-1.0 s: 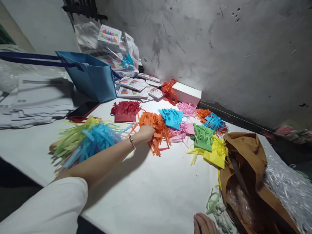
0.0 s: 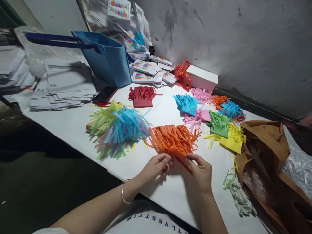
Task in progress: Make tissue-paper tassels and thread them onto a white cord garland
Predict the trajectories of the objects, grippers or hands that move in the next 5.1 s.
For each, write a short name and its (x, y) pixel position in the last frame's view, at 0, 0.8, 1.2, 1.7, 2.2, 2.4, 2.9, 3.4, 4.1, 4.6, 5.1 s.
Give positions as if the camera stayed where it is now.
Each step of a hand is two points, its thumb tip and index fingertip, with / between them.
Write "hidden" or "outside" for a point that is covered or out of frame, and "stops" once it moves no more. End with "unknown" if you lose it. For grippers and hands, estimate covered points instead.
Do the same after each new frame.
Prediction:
orange fringed tissue-paper stack: (174, 143) (175, 146) (177, 147) (177, 148) (177, 149) (178, 148) (178, 148) (178, 148) (179, 149) (180, 150) (183, 149)
left hand: (171, 155)/(171, 164) (174, 158)/(174, 167) (175, 159)/(174, 162) (180, 167)/(179, 161) (180, 167)/(179, 161) (181, 168)/(179, 162) (181, 167)/(179, 162) (181, 167)/(177, 163) (180, 173)/(180, 175) (181, 172)/(183, 176) (179, 165)/(178, 166)
right hand: (188, 158)/(187, 156) (178, 164)/(179, 153) (178, 177)/(173, 171) (181, 175)/(179, 167) (183, 171)/(183, 180) (182, 171)/(178, 169) (185, 170)/(183, 173) (185, 171)/(183, 171) (186, 173)/(183, 172) (187, 174)/(185, 171) (192, 175)/(187, 171)

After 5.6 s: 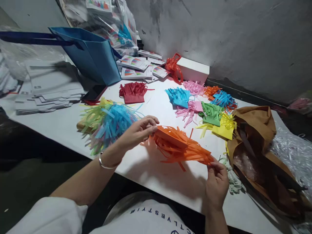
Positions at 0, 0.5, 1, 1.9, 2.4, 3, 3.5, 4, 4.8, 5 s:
orange fringed tissue-paper stack: (170, 141) (154, 91) (161, 98) stops
orange tissue-paper tassel: (197, 154) (213, 171) (204, 172) (192, 177) (199, 188) (219, 169) (183, 166) (186, 170) (183, 170) (184, 167)
left hand: (159, 128)/(155, 131) (146, 62)/(143, 65) (166, 108)/(163, 106) (185, 173)/(192, 176) (189, 190)/(205, 180) (192, 148)/(201, 147) (152, 154)/(166, 144) (175, 174)/(182, 170) (175, 177)/(176, 179) (174, 165)/(172, 170)
right hand: (209, 164)/(211, 165) (236, 188)/(242, 188) (221, 187)/(223, 181) (210, 182)/(207, 170) (216, 192)/(206, 184) (249, 184)/(239, 171) (195, 181)/(192, 170) (226, 198)/(225, 186) (191, 183)/(188, 181) (193, 172)/(190, 174)

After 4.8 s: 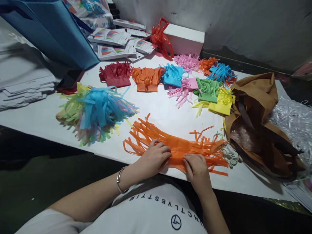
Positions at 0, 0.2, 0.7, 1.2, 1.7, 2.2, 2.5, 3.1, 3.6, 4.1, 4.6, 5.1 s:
orange tissue-paper tassel: (177, 150) (179, 147) (177, 145) (176, 147) (176, 144) (178, 146) (177, 147) (175, 146) (176, 148) (180, 148) (180, 146) (211, 145)
orange tissue-paper tassel: hidden (172, 163) (172, 163) (172, 163) (172, 163) (172, 163) (172, 163) (172, 163) (172, 163) (172, 163) (172, 163) (182, 157)
left hand: (170, 157)/(171, 159) (169, 146)/(167, 151) (170, 139)/(166, 143) (170, 148)/(171, 151) (168, 139)/(163, 143) (170, 144)/(171, 146) (170, 147)/(169, 151) (168, 141)/(166, 143) (172, 146)/(170, 149) (169, 144)/(169, 146) (175, 146)/(174, 148) (175, 153)/(180, 141)
right hand: (186, 160)/(182, 159) (188, 150)/(186, 153) (181, 151)/(178, 147) (180, 155)/(176, 151) (187, 144)/(187, 148) (180, 148)/(177, 149) (184, 153)/(180, 154) (182, 148)/(181, 149) (179, 150)/(178, 153) (187, 149)/(188, 151) (181, 151)/(179, 152) (244, 161)/(241, 159)

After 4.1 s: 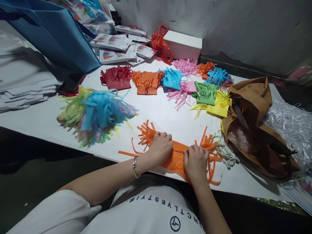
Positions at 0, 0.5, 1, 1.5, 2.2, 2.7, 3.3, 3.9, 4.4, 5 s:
orange tissue-paper tassel: (178, 150) (179, 147) (205, 146) (227, 182) (209, 186) (214, 185) (213, 187) (198, 184) (191, 180) (189, 183)
orange tissue-paper tassel: (175, 163) (175, 163) (180, 158) (168, 147) stops
left hand: (168, 145)/(168, 148) (174, 147)/(173, 149) (174, 154)/(178, 142) (231, 191)/(232, 191) (242, 186)/(238, 186) (246, 142)/(245, 146) (249, 143)/(249, 145) (219, 166)/(213, 163) (204, 162)/(203, 161) (200, 168)/(200, 169)
right hand: (186, 151)/(186, 153) (180, 152)/(178, 153) (240, 161)/(237, 159) (236, 200)/(224, 186) (241, 190)/(249, 182) (256, 198)/(246, 202) (254, 200)/(244, 199) (219, 174)/(213, 178) (210, 173)/(202, 174) (205, 172)/(199, 177)

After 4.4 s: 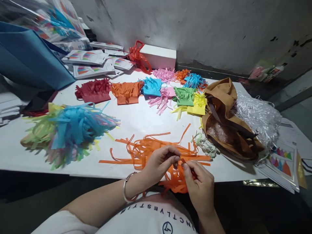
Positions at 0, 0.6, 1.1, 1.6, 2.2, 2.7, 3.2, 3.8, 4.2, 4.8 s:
orange tissue-paper tassel: (175, 179) (175, 183) (168, 185) (95, 108) (113, 113) stops
orange tissue-paper tassel: (151, 151) (151, 151) (151, 151) (159, 154) (159, 156) (165, 156) (169, 154) (166, 157) stops
left hand: (180, 157)/(179, 157) (178, 164)/(179, 165) (170, 160)/(167, 165) (62, 111)/(56, 100) (142, 147)/(143, 139) (151, 161)/(154, 163) (158, 147)/(155, 151) (156, 158)/(157, 160) (153, 153)/(151, 157) (155, 158)/(156, 158)
right hand: (186, 166)/(181, 169) (183, 166)/(179, 173) (175, 167)/(172, 169) (165, 172)/(160, 163) (170, 169)/(164, 165) (170, 164)/(167, 164) (173, 150)/(172, 147) (165, 163)/(162, 160) (172, 157)/(172, 161) (163, 160)/(162, 160)

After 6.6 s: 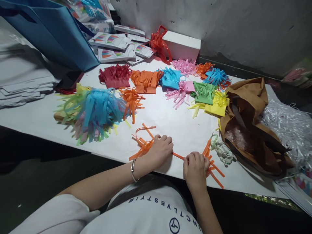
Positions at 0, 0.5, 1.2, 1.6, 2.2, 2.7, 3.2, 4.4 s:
orange tissue-paper tassel: (178, 156) (177, 154) (182, 176) (196, 178) (208, 176) (208, 177) (208, 178) (183, 175)
left hand: (169, 148)/(169, 151) (175, 152)/(174, 155) (195, 162)/(192, 163) (211, 160)/(208, 163) (237, 140)/(236, 143) (242, 143)/(243, 144) (228, 154)/(223, 148) (189, 155)/(187, 154)
right hand: (186, 157)/(186, 159) (181, 156)/(178, 156) (195, 167)/(194, 164) (213, 169)/(205, 170) (227, 167)/(219, 168) (227, 167)/(219, 168) (227, 169)/(219, 171) (192, 165)/(189, 173)

